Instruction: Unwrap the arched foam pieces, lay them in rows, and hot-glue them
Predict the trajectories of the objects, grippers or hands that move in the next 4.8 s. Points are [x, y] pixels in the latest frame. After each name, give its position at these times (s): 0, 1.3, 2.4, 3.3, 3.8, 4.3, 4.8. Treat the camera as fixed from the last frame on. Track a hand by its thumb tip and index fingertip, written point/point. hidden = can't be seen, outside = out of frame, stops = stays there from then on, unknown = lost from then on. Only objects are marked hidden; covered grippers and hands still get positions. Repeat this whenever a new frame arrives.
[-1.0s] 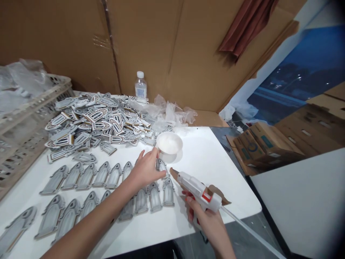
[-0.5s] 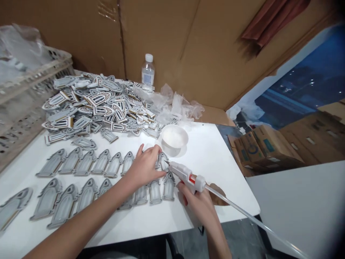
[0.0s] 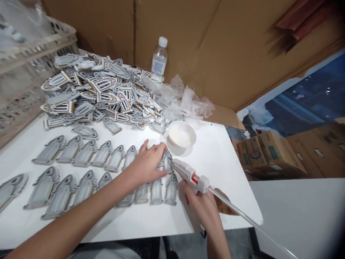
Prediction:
white hot glue gun with red trigger: [191, 177] [190, 178] [188, 178] [299, 227] [279, 223] [262, 246] [235, 247]
left hand: [167, 172]/[167, 156] [167, 172]/[167, 155] [166, 171]/[167, 155] [166, 172]/[166, 157] [166, 171]/[167, 155] [172, 175]/[174, 161] [191, 208]/[198, 196]
right hand: [187, 182]/[184, 187] [183, 182]/[183, 186] [184, 182]/[183, 186] [283, 199]/[275, 200] [254, 221]/[254, 243] [240, 240]/outside [225, 245]/[222, 247]

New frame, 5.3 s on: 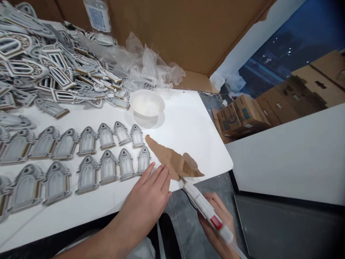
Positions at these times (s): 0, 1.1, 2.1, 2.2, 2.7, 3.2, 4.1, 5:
white hot glue gun with red trigger: [206, 210] [187, 222] [188, 221] [191, 220] [208, 218] [207, 207] [205, 219] [211, 211]
torn brown paper scrap: [174, 160] [172, 163] [164, 166] [164, 166] [167, 167] [170, 169] stops
left hand: [172, 189]/[172, 174] [164, 194]/[169, 185] [160, 194]/[165, 189] [160, 194]/[165, 189] [160, 193]/[165, 189] [160, 193]/[166, 187] [163, 193]/[170, 184] [161, 195]/[170, 184]
right hand: [202, 209]/[201, 213] [208, 223]/[196, 220] [215, 228]/[207, 229] [218, 229]/[207, 230] [186, 220]/[192, 227] [192, 214]/[192, 225] [206, 219]/[202, 226] unknown

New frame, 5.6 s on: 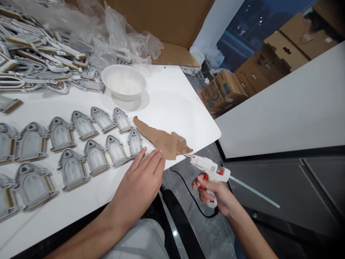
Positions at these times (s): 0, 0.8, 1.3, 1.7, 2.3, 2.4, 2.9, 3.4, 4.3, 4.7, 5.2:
white hot glue gun with red trigger: [209, 169] [217, 187] [201, 185] [202, 186] [213, 174] [211, 172] [211, 168] [219, 170] [231, 206] [212, 176] [183, 122]
torn brown paper scrap: [164, 142] [166, 143] [164, 142] [164, 142] [164, 143] [164, 142] [164, 142] [165, 142] [172, 135] [169, 134] [169, 134]
left hand: [160, 171]/[166, 161] [159, 171]/[166, 161] [160, 170]/[166, 160] [159, 171]/[166, 161] [159, 171]/[166, 161] [159, 170]/[166, 160] [158, 171]/[165, 161] [157, 171]/[165, 161] [167, 162]/[172, 148] [136, 189]/[146, 172] [116, 158]/[115, 141]
right hand: [197, 177]/[198, 187] [207, 184]/[206, 190] [211, 182]/[203, 182] [208, 189]/[205, 194] [198, 179]/[199, 188] [199, 178]/[201, 187] [203, 177]/[207, 187] [212, 175]/[214, 184] [196, 197]/[190, 199] [180, 177]/[183, 174] [166, 139]/[168, 141]

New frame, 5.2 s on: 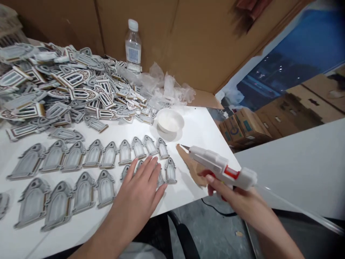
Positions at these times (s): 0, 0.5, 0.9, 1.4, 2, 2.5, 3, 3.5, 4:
white hot glue gun with red trigger: [220, 166] [206, 152] [198, 144] [200, 142] [202, 141] [204, 139] [193, 147] stops
left hand: [164, 183]/[162, 167] [168, 176]/[165, 163] [170, 173]/[168, 161] [169, 173]/[167, 160] [170, 172]/[168, 164] [168, 172]/[166, 160] [167, 171]/[166, 159] [168, 178]/[165, 159] [168, 179]/[164, 159]

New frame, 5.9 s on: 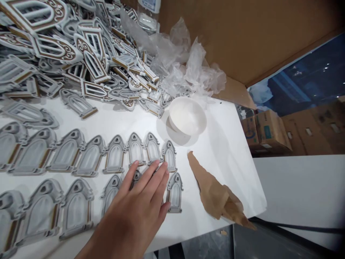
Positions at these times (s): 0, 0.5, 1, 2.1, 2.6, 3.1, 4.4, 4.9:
white hot glue gun with red trigger: hidden [278, 172] [222, 154] [194, 162] [193, 164] [192, 167] hidden hidden
left hand: [169, 199]/[171, 174] [163, 198]/[163, 172] [163, 198]/[164, 170] [166, 197]/[161, 173] [165, 198]/[162, 175] [165, 198]/[163, 176] [168, 196]/[164, 172] [161, 196]/[167, 175]

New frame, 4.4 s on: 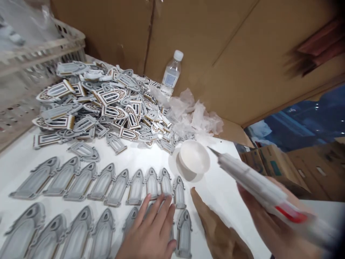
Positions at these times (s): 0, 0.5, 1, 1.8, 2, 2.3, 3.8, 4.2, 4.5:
white hot glue gun with red trigger: hidden hidden [314, 170] [199, 177] [198, 178] [198, 179] stops
left hand: [180, 235]/[175, 208] [174, 234]/[178, 211] [169, 233]/[177, 211] [172, 238]/[174, 213] [175, 238]/[173, 213] [173, 237]/[172, 214] [173, 238]/[174, 214] [174, 239]/[173, 212] [173, 237]/[169, 215]

